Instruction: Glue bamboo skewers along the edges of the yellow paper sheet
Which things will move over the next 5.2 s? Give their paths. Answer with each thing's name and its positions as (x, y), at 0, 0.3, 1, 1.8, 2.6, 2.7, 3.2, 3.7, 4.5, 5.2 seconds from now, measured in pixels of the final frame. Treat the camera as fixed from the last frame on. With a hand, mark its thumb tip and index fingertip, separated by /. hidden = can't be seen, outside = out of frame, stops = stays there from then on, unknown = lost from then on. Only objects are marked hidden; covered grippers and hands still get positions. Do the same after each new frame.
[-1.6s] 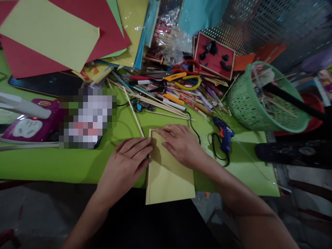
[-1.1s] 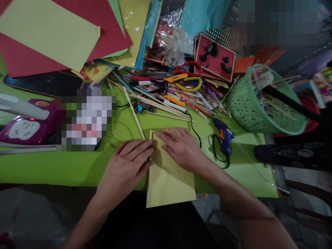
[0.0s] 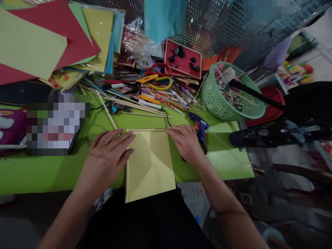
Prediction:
long bamboo skewer: (107, 111) (107, 111) (107, 111) (107, 111) (107, 111) (107, 111) (100, 118) (134, 150) (151, 140) (150, 136)
short bamboo skewer: (148, 130) (148, 130) (150, 130) (145, 131) (113, 161) stops
left hand: (131, 150)/(137, 136) (134, 147)/(140, 135) (131, 144)/(136, 132) (126, 140)/(131, 130) (99, 150)/(112, 139) (100, 141)/(116, 135) (109, 126)/(116, 132) (155, 153)/(156, 150) (118, 148)/(125, 140) (123, 147)/(130, 135)
right hand: (173, 136)/(163, 131) (167, 139)/(159, 131) (171, 138)/(163, 129) (175, 181)/(166, 172) (180, 145)/(172, 134) (182, 145)/(176, 134) (176, 149)/(170, 140) (169, 156)/(166, 153) (174, 143)/(174, 144) (172, 139)/(171, 141)

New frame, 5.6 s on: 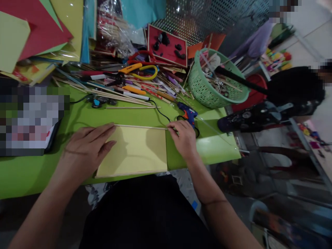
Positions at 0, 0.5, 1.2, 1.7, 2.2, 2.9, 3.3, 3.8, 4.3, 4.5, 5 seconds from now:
long bamboo skewer: (141, 126) (143, 125) (141, 126) (138, 127) (116, 112) hidden hidden hidden hidden hidden hidden
orange-handled cutters: (128, 69) (128, 69) (128, 69) (128, 69) (128, 69) hidden hidden (135, 79) (136, 83) (135, 84) (141, 83)
left hand: (112, 142)/(116, 128) (112, 141)/(117, 126) (113, 142)/(117, 129) (129, 134)/(134, 123) (158, 115)/(155, 119) (109, 71)/(117, 83) (96, 64)/(107, 78) (105, 67)/(113, 78) (112, 75)/(116, 86) (114, 76)/(119, 86) (122, 82)/(123, 87)
right hand: (169, 126)/(166, 129) (168, 127)/(165, 129) (167, 128)/(166, 130) (169, 126)/(167, 128) (164, 112)/(163, 115) (126, 90)/(118, 69) (129, 84)/(122, 64) (131, 94)/(119, 74) (130, 97)/(119, 78) (129, 96)/(119, 79) (133, 91)/(129, 83)

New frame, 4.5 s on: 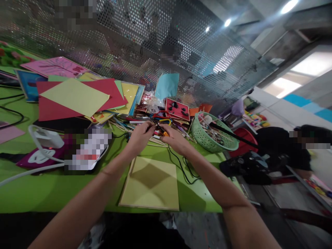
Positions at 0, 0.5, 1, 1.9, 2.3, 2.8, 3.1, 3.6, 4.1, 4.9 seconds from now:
long bamboo skewer: hidden hidden hidden (147, 146) (156, 160) stops
orange-handled cutters: (162, 130) (164, 129) (164, 128) (153, 117) stops
left hand: (155, 126)/(155, 131) (157, 129)/(156, 132) (157, 130)/(158, 132) (160, 146)/(164, 139) (160, 151)/(164, 150) (141, 151)/(140, 153) (139, 155)/(138, 156) (140, 156)/(136, 156) (141, 156)/(137, 156) (138, 152)/(136, 154)
right hand: (160, 137)/(154, 127) (161, 134)/(158, 129) (162, 129)/(162, 122) (168, 147)/(163, 146) (172, 159)/(169, 161) (172, 165)/(170, 165) (171, 164)/(169, 165) (184, 157)/(181, 157) (175, 163)/(173, 164) (174, 164)/(172, 165)

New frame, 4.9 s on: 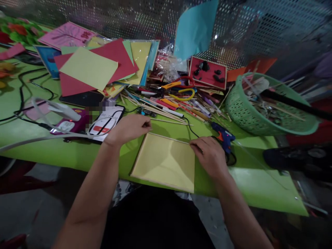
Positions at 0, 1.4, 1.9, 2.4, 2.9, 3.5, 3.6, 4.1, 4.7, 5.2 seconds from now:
yellow paper sheet: (167, 162) (167, 160) (172, 162) (172, 151) (170, 143) (174, 148) (174, 149) (174, 149) (166, 158) (164, 158)
long bamboo skewer: (171, 139) (175, 129) (169, 127) stops
short bamboo skewer: (139, 154) (139, 154) (145, 156) (150, 139) (150, 128) (156, 129) (155, 131) (159, 128) (164, 126) (165, 124)
left hand: (149, 128)/(148, 130) (153, 126)/(150, 127) (161, 125)/(153, 132) (164, 127)/(161, 117) (160, 120)/(160, 102) (166, 122)/(166, 106) (167, 123)/(167, 107) (168, 126)/(165, 127) (164, 131)/(163, 128) (165, 129)/(166, 128)
right hand: (191, 144)/(190, 145) (186, 194)/(176, 182) (202, 192)/(195, 186) (199, 186)/(192, 181) (182, 182)/(181, 163) (168, 114)/(170, 116) (167, 115)/(171, 117) (173, 115)/(177, 116) (175, 123)/(176, 119) (177, 120)/(178, 122)

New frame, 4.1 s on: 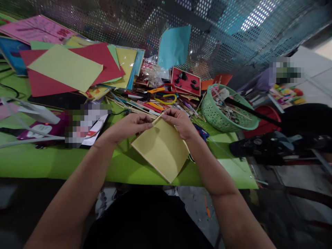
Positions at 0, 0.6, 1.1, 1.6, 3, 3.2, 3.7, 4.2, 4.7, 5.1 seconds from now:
yellow paper sheet: (161, 148) (154, 157) (153, 157) (151, 157) (151, 165) stops
short bamboo skewer: (146, 129) (151, 128) (152, 126) (152, 125) (155, 134) (155, 139) stops
left hand: (156, 126)/(153, 128) (153, 131)/(151, 129) (153, 129)/(153, 129) (152, 128)/(152, 127) (134, 140)/(137, 135) (134, 154)/(139, 146) (135, 154)/(140, 146) (136, 153)/(141, 144) (136, 151)/(144, 138) (137, 150)/(144, 136)
right hand: (160, 116)/(163, 117) (162, 124)/(162, 120) (163, 121)/(164, 123) (163, 123)/(166, 126) (165, 135)/(161, 136) (161, 136)/(157, 137) (159, 137)/(154, 138) (158, 137)/(153, 137) (162, 135)/(157, 135) (168, 135)/(166, 137)

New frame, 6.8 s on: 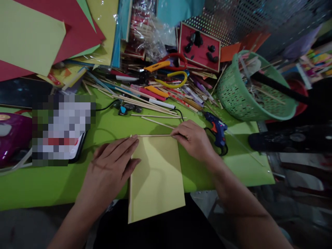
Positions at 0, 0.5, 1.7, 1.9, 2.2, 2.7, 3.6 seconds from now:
yellow paper sheet: (156, 176) (156, 175) (155, 175) (155, 174) (145, 177) (150, 187) (153, 175)
short bamboo skewer: (155, 136) (153, 136) (127, 141) (126, 143) (122, 150) (132, 152) (129, 146)
blue hot glue gun: (217, 127) (217, 127) (217, 127) (217, 127) (217, 127) (214, 125) (227, 120)
left hand: (135, 158)/(142, 143) (132, 157)/(135, 145) (134, 155)/(127, 143) (131, 152)/(125, 147) (122, 152)/(124, 150) (131, 155)/(133, 151) (126, 151)/(131, 140)
right hand: (173, 133)/(172, 137) (173, 134)/(171, 138) (181, 125)/(178, 125) (170, 136)/(169, 133) (163, 144)/(162, 134) (229, 135)/(226, 133) (237, 145)/(248, 135)

